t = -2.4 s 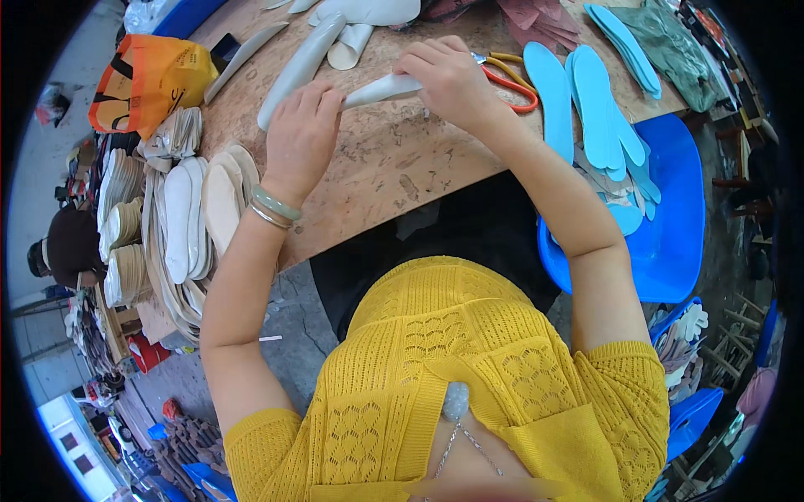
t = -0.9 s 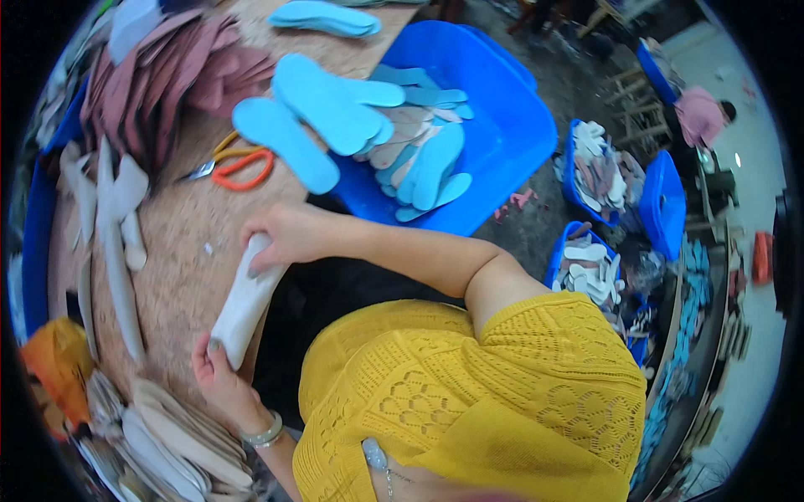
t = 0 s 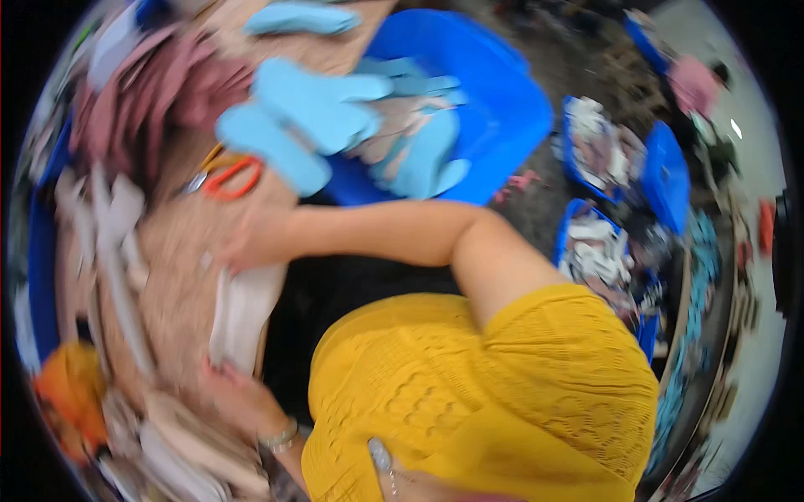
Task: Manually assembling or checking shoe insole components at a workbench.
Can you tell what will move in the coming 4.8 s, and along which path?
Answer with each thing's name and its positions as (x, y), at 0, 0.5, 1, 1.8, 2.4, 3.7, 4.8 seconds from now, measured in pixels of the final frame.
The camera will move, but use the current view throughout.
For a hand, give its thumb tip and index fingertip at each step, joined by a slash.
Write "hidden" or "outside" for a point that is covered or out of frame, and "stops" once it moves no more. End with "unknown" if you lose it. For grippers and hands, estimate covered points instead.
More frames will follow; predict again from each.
beige insole cover with white underside: (244, 314) (233, 311) (231, 297) (229, 297) (228, 306) (234, 293) (248, 307)
blue foam insole with printed white back: (274, 148) (274, 148) (274, 148) (274, 148) (274, 148) (295, 145) (225, 285)
left hand: (224, 365)/(208, 358) (222, 371)/(204, 365) (285, 316)/(237, 294) (228, 368)/(223, 368) (220, 365)/(189, 360) (269, 370)/(229, 351) (281, 377)/(243, 354)
right hand: (235, 277)/(227, 262) (216, 266)/(207, 252) (211, 246)/(203, 231) (269, 331)/(231, 304) (270, 331)/(233, 310) (236, 133)/(238, 105) (226, 237)/(211, 213)

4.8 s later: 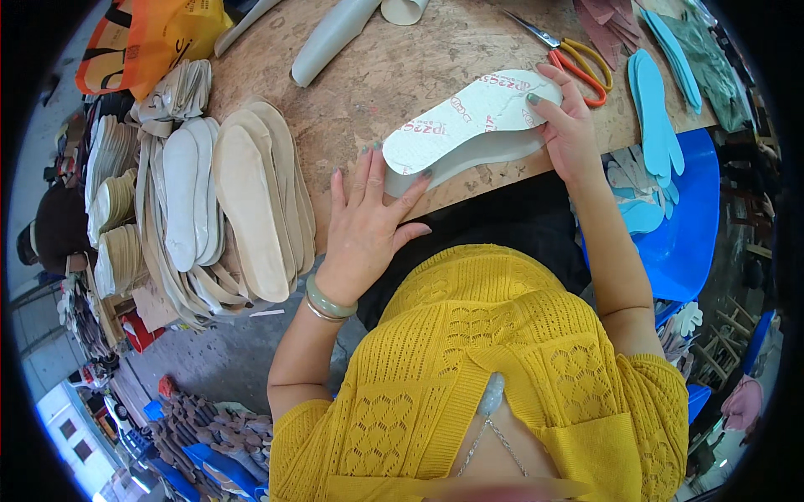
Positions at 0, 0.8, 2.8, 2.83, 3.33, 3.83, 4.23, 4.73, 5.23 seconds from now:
beige insole cover with white underside: (471, 153) (468, 159) (524, 164) stops
blue foam insole with printed white back: (467, 115) (461, 127) (492, 125) (492, 125) (506, 125) (500, 127) stops
left hand: (421, 229)/(424, 176) (412, 237)/(421, 184) (468, 154)/(450, 101) (468, 154)/(449, 100) (468, 162)/(469, 95) (463, 161)/(456, 102) (459, 169)/(467, 130) stops
right hand: (535, 99)/(535, 69) (523, 111)/(527, 81) (520, 123)/(543, 78) (520, 123)/(542, 77) (566, 131)/(586, 97) (558, 137)/(569, 105) (558, 135)/(567, 110) (541, 137)/(564, 109) (555, 144)/(560, 111)

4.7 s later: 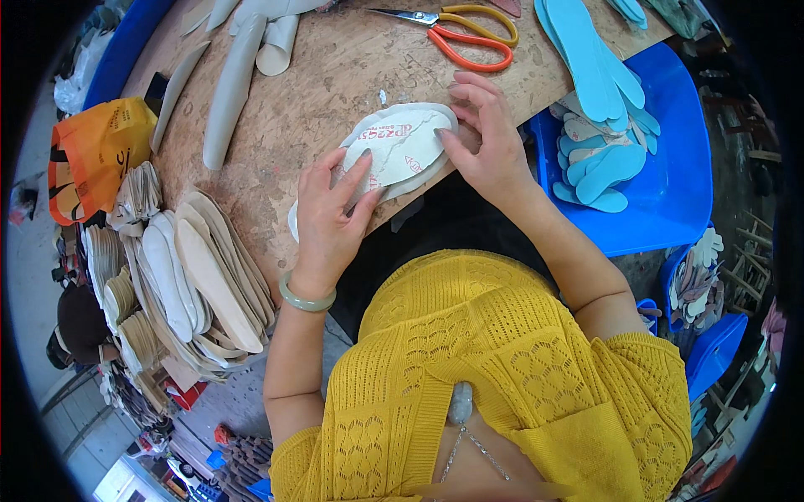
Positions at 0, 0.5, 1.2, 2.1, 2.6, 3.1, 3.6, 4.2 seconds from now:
beige insole cover with white underside: (396, 190) (396, 190) (396, 190) (367, 196) (338, 171) (351, 187) (362, 180) (340, 208)
left hand: (373, 196)/(368, 158) (373, 193)/(369, 156) (371, 195)/(367, 159) (399, 217)/(376, 164) (340, 149)/(345, 127) (305, 132)/(322, 118) (309, 138)/(336, 156) (257, 107)/(282, 121)
right hand: (444, 131)/(456, 91) (466, 131)/(450, 97) (459, 130)/(442, 114) (461, 168)/(422, 146) (379, 88)/(371, 56) (364, 95)/(371, 83) (345, 102)/(343, 80) (290, 101)/(294, 102)

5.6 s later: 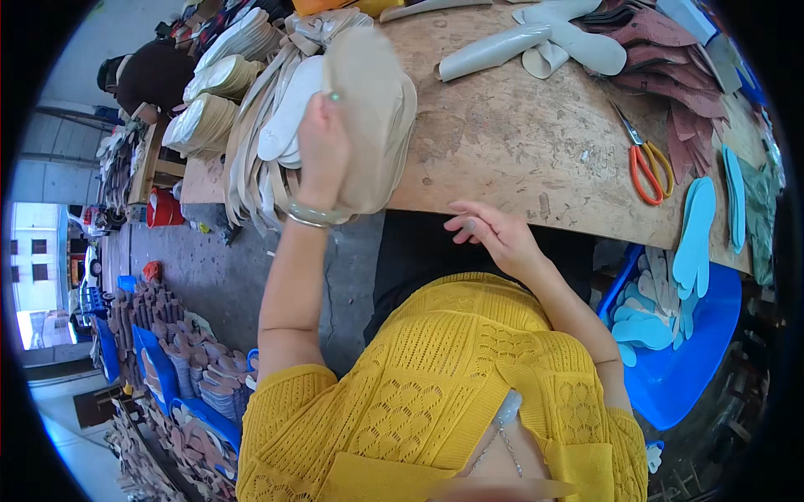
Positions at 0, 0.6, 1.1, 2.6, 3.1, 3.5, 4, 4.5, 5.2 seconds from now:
beige insole cover with white underside: (491, 51) (491, 51) (491, 51) (498, 48) (507, 32) (530, 90) (508, 54) (576, 54) (610, 203)
curled glossy white insole covers: hidden hidden hidden hidden hidden hidden (505, 54) (567, 40) (524, 71)
left hand: (342, 97)/(351, 102) (405, 149)/(383, 101) (394, 139)/(388, 98) (457, 69)/(438, 66) (461, 37)/(457, 20) (474, 82)/(477, 51) (454, 48)/(454, 24) (571, 66)/(574, 34) (600, 154)/(633, 147)
right hand: (466, 224)/(452, 208) (463, 228)/(450, 216) (462, 232)/(450, 219) (493, 180)/(482, 172) (490, 181)/(480, 172) (541, 101)/(527, 93) (565, 57)/(561, 47) (603, 58)/(600, 33) (653, 165)/(636, 151)

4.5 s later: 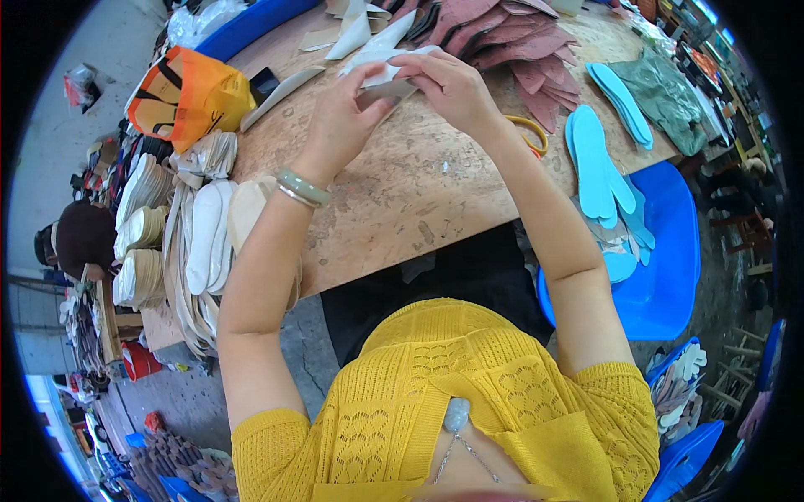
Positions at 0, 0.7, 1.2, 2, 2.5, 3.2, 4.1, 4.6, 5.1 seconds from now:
beige insole cover with white underside: (387, 88) (473, 202) (491, 214) (509, 187) (480, 196) (445, 266) (451, 230) (428, 201) (429, 197)
curled glossy white insole covers: (383, 75) (352, 126) stops
clear plastic backing film: hidden hidden hidden (472, 163) (477, 207) (558, 358) hidden hidden hidden
left hand: (389, 100)/(381, 69) (441, 165)/(466, 140) (440, 176)/(468, 155) (427, 151)/(429, 140) (388, 135)/(391, 122) (386, 166)/(383, 162) (389, 246)/(384, 237) (374, 219)/(364, 205) (371, 229)/(376, 220)
right hand: (415, 73)/(399, 54) (494, 143)/(475, 140) (484, 152)/(469, 154) (489, 204)/(481, 201) (472, 238)/(469, 263) (546, 333)/(565, 319) (503, 222)/(500, 199) (482, 184)/(481, 172) (437, 226)/(437, 198)

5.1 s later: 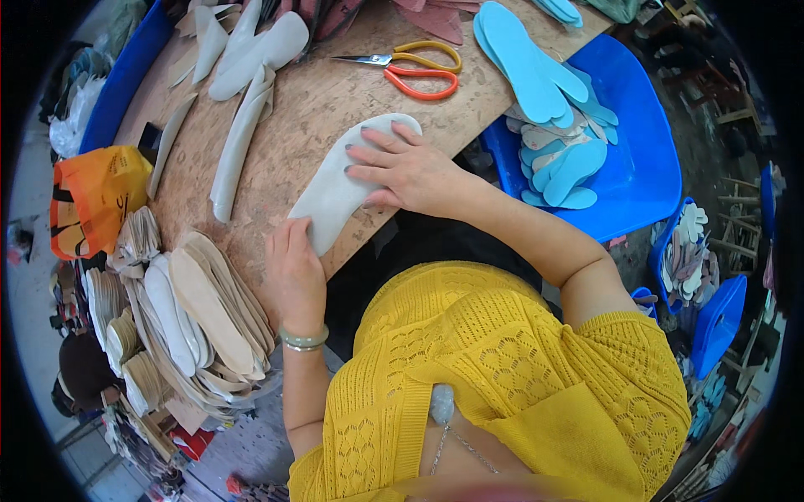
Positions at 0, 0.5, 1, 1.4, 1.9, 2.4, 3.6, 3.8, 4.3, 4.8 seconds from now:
left hand: (307, 236)/(307, 223) (335, 264)/(311, 238) (338, 263)/(316, 236) (342, 266)/(319, 240) (334, 266)/(312, 243) (377, 244)/(352, 206) unknown
right hand: (373, 199)/(359, 170) (516, 85)/(526, 60) (515, 87)/(522, 66) (380, 192)/(360, 168) (373, 202)/(356, 165) (375, 198)/(363, 163) (539, 185)/(577, 162) (538, 181)/(576, 159) (547, 187)/(577, 164) (549, 186)/(580, 166)

